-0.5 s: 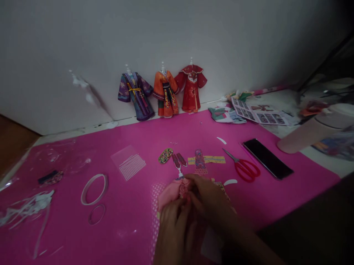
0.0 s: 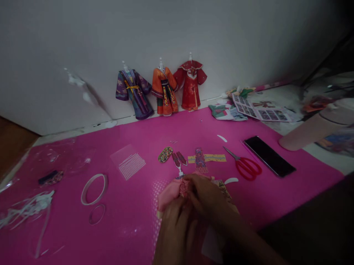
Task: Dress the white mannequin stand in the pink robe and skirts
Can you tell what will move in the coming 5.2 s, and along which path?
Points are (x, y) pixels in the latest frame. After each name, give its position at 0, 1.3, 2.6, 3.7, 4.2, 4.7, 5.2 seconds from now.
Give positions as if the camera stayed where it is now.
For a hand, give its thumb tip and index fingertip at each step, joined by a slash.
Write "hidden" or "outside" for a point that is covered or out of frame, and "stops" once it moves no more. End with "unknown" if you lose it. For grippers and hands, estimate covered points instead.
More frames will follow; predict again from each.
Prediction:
left hand: (191, 219)/(195, 200) (200, 221)/(199, 203) (196, 222)/(198, 203) (189, 229)/(187, 227) (188, 223)/(188, 230) (186, 225)/(185, 220) (200, 217)/(196, 199)
right hand: (190, 187)/(183, 180) (195, 193)/(195, 197) (199, 193)/(197, 188) (198, 193)/(196, 187) stops

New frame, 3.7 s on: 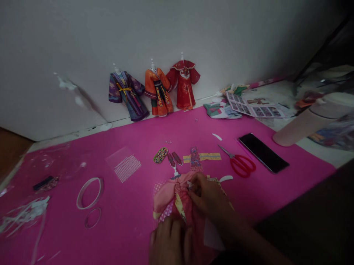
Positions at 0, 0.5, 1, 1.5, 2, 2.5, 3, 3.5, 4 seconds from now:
left hand: (184, 229)/(183, 227) (183, 223)/(184, 230) (181, 225)/(180, 220) (193, 216)/(190, 199) (196, 219)/(190, 201) (195, 218)/(191, 200) (199, 227)/(194, 206) (197, 228)/(195, 205) (196, 228)/(195, 206)
right hand: (193, 193)/(191, 187) (193, 192)/(192, 187) (194, 192)/(192, 187) (194, 191)/(191, 185) (193, 191)/(192, 186) (191, 190)/(187, 185) (190, 190)/(188, 184) (190, 190)/(189, 187) (190, 190)/(190, 198)

